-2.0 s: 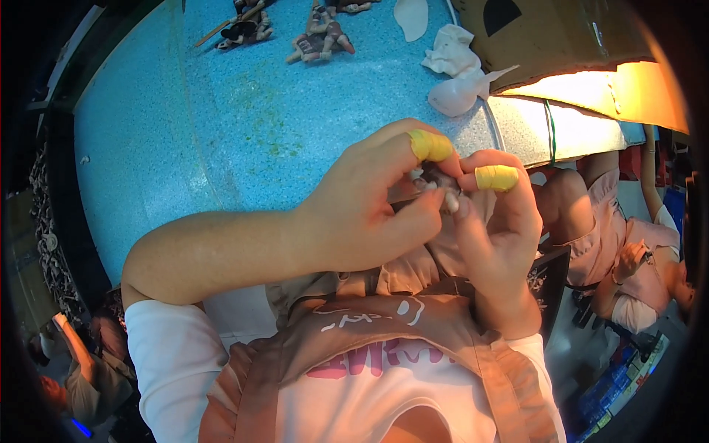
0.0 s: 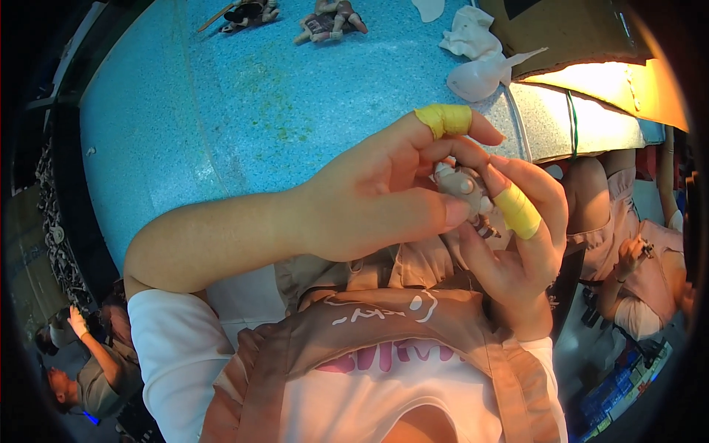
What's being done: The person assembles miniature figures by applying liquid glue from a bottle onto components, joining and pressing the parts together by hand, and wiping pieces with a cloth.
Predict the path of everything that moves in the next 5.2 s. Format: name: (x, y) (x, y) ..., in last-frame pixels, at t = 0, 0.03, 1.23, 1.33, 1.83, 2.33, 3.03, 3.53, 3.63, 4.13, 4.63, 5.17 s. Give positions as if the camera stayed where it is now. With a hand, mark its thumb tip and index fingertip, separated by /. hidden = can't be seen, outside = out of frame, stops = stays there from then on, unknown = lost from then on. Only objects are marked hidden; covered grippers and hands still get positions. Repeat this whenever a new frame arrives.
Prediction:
grey-brown miniature warrior figure: (465, 190) (464, 190) (458, 195) (458, 194) (461, 201) (463, 206) (461, 227) (465, 172) (457, 173) (451, 178) (449, 183) (430, 170)
translucent glue bottle with long nozzle: (479, 79) (479, 79) (479, 79) (479, 79) (479, 79) (479, 79) (479, 79) (479, 79) (479, 79) (457, 71) (411, 59) (411, 59)
crumpled white wiping cloth: (471, 33) (471, 33) (471, 33) (471, 33) (471, 33) (471, 33) (471, 33) (471, 33) (471, 33) (471, 33) (457, 31) (459, 165)
left hand: (453, 216)/(488, 130) (452, 216)/(489, 132) (432, 234)/(495, 134) (429, 228)/(498, 147) (447, 226)/(507, 185) (436, 219)/(499, 155) (425, 217)/(497, 179) (438, 214)/(483, 142) (445, 214)/(483, 141) (434, 203)/(470, 160) (428, 204)/(463, 170) (424, 204)/(462, 149)
right hand: (464, 214)/(485, 166) (463, 213)/(484, 168) (519, 228)/(528, 175) (475, 240)/(491, 180) (467, 233)/(491, 176) (472, 226)/(490, 179) (472, 220)/(487, 184) (528, 214)/(546, 157) (559, 187)/(554, 135) (445, 93)/(472, 76) (470, 64)/(472, 48) (480, 220)/(462, 185)

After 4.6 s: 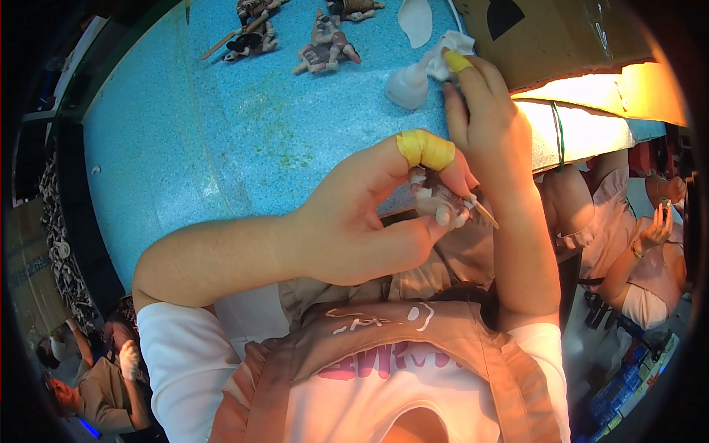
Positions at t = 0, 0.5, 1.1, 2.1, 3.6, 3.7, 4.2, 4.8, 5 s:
grey-brown miniature warrior figure: (443, 199) (426, 187) (444, 189) (517, 130) hidden hidden hidden hidden hidden
grey-brown miniature warrior figure: (325, 50) (325, 50) (325, 50) (325, 50) (335, 55) (343, 38) (402, 85) (413, 101) (412, 98)
translucent glue bottle with long nozzle: (408, 86) (408, 86) (408, 86) (408, 86) (408, 86) (408, 86) (487, 153) (456, 155) (453, 157)
crumpled white wiping cloth: (448, 55) (454, 182) (494, 145) (459, 175) (444, 54) (451, 57) stops
left hand: (425, 219)/(455, 187) (422, 219)/(454, 166) (437, 226)/(463, 144) (443, 238)/(471, 141) (318, 70)/(312, 44) (318, 60)/(321, 33) (358, 38)/(386, 51) (414, 137)/(416, 63) (421, 126)/(413, 59)
right hand: (461, 85)/(462, 68) (474, 231)/(455, 200) (502, 165)/(505, 129) (547, 157)/(530, 134) (448, 89)/(454, 73) (439, 93)/(447, 74) (471, 173)/(482, 133) (455, 169)/(448, 125) (454, 167)/(443, 125)

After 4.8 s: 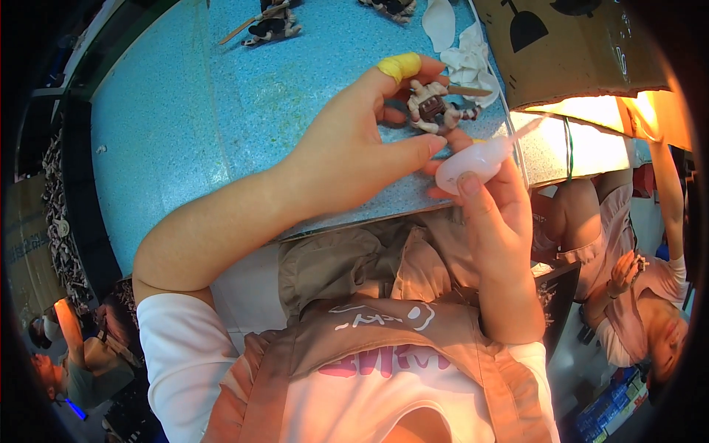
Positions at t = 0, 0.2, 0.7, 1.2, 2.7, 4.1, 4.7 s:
grey-brown miniature warrior figure: (432, 107) (432, 103) (442, 129) (446, 169) (446, 173) (414, 171) (396, 158)
translucent glue bottle with long nozzle: (472, 165) (469, 166) (506, 194) (544, 284) (547, 284) (480, 124) (492, 124)
left hand: (431, 143)/(438, 69) (439, 132)/(435, 65) (460, 159)/(467, 107) (460, 196)/(455, 142) (453, 200)/(456, 150) (419, 188)/(429, 150) (399, 177)/(411, 141)
right hand: (468, 178)/(464, 133) (468, 176)/(459, 133) (500, 216)/(502, 161) (552, 339)/(583, 272) (553, 323)/(573, 288) (476, 141)/(499, 124) outside

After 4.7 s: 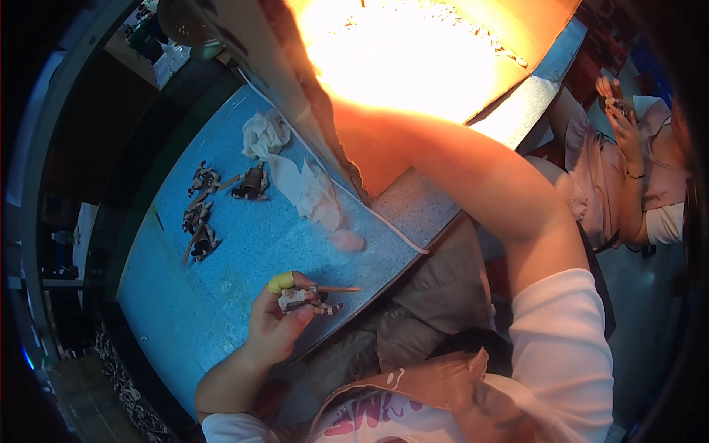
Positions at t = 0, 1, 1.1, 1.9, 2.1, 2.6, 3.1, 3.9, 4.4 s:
grey-brown miniature warrior figure: (301, 300) (327, 292) (329, 300) (355, 313) (362, 308) (354, 314) (355, 313) (356, 321) (359, 321)
small grey figure component: hidden (412, 265) (409, 277) (360, 308) (362, 307) (365, 312) (367, 326) stops
left hand: (309, 310)/(308, 281) (328, 310)/(329, 282) (328, 313)/(331, 283) (359, 335)/(356, 305) (363, 330)/(357, 301) (359, 340)/(354, 302) (349, 335)/(348, 288) (346, 335)/(343, 291) (347, 336)/(345, 295)
right hand: (280, 100)/(284, 76) (420, 254)/(409, 231) (414, 271)/(407, 241) (360, 325)/(372, 300) (361, 324)/(372, 299) (369, 327)/(367, 310) (371, 334)/(356, 301) (368, 320)/(359, 303) (380, 319)/(364, 310)

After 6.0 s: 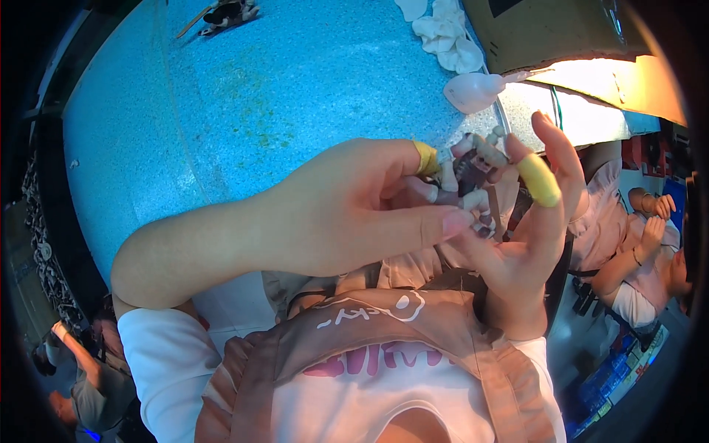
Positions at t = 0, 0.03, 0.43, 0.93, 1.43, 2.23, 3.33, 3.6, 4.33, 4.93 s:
grey-brown miniature warrior figure: (468, 177) (468, 175) (466, 181) (474, 165) (456, 185) (442, 181) (454, 188) (452, 205) (451, 201) (452, 187)
translucent glue bottle with long nozzle: (473, 91) (473, 91) (473, 91) (473, 91) (430, 72) (396, 53) stops
crumpled white wiping cloth: (448, 38) (448, 38) (448, 38) (448, 38) (448, 38) (514, 93) (531, 231) (525, 247) (511, 172) (451, 85)
small grey figure component: (491, 148) (488, 146) (484, 151) (503, 144) (454, 166) (443, 194) (455, 212) (454, 231) (460, 219) (451, 187)
left hand: (452, 221)/(459, 200) (448, 223)/(457, 199) (443, 233)/(447, 210) (448, 208)/(459, 189) (457, 255)/(487, 164) (420, 207)/(469, 159) (424, 216)/(481, 152) (427, 228)/(481, 166) (423, 219)/(472, 157) (447, 202)/(484, 162)
right hand: (448, 213)/(511, 136) (452, 214)/(515, 138) (450, 228)/(491, 141) (566, 227)/(545, 113) (416, 92)/(451, 43) (515, 118)/(515, 107) (540, 255)/(525, 205) (566, 244)/(528, 208) (541, 177)/(527, 159) (453, 148)/(459, 96)

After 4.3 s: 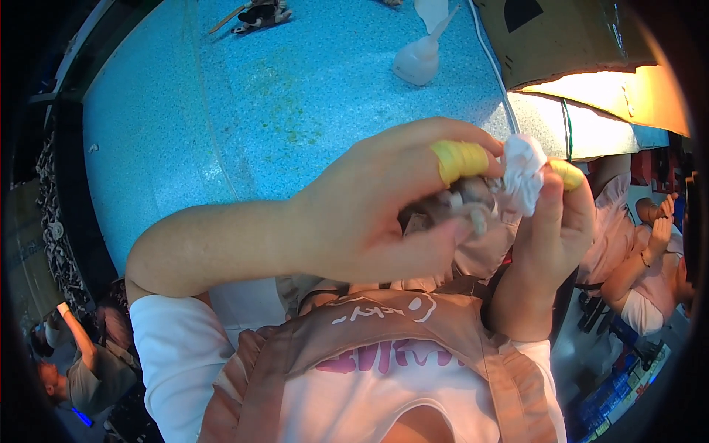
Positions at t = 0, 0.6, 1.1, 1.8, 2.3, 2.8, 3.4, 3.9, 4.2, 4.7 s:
grey-brown miniature warrior figure: (468, 199) (469, 185) (457, 185) hidden hidden hidden hidden hidden hidden hidden
dark miniature figure with sword: (260, 14) (260, 14) (260, 14) (251, 11) (365, 19) (429, 87) (453, 148) (458, 154) stops
translucent glue bottle with long nozzle: (418, 61) (418, 61) (418, 61) (418, 61) (418, 61) (551, 140) (560, 284) (536, 289) stops
crumpled white wiping cloth: (522, 173) (469, 95) (454, 44) stops
small grey figure component: (475, 216) (468, 185) (464, 197) hidden hidden hidden hidden hidden hidden hidden
left hand: (442, 215)/(487, 160) (465, 197)/(498, 165) (450, 211)/(476, 138) (251, 16)/outside (369, 24)/outside (430, 105)/(433, 65) (436, 173)/(448, 115) (436, 174)/(457, 120) (432, 172)/(456, 119) (434, 176)/(453, 126)
right hand: (550, 181)/(537, 164) (469, 155)/(475, 106) (505, 204)/(511, 166) (547, 275)/(558, 259) (433, 107)/(472, 54) (533, 163)/(550, 118) (556, 316)/(581, 281) (523, 314)/(563, 304) (518, 309)/(554, 306) (518, 305)/(544, 299)

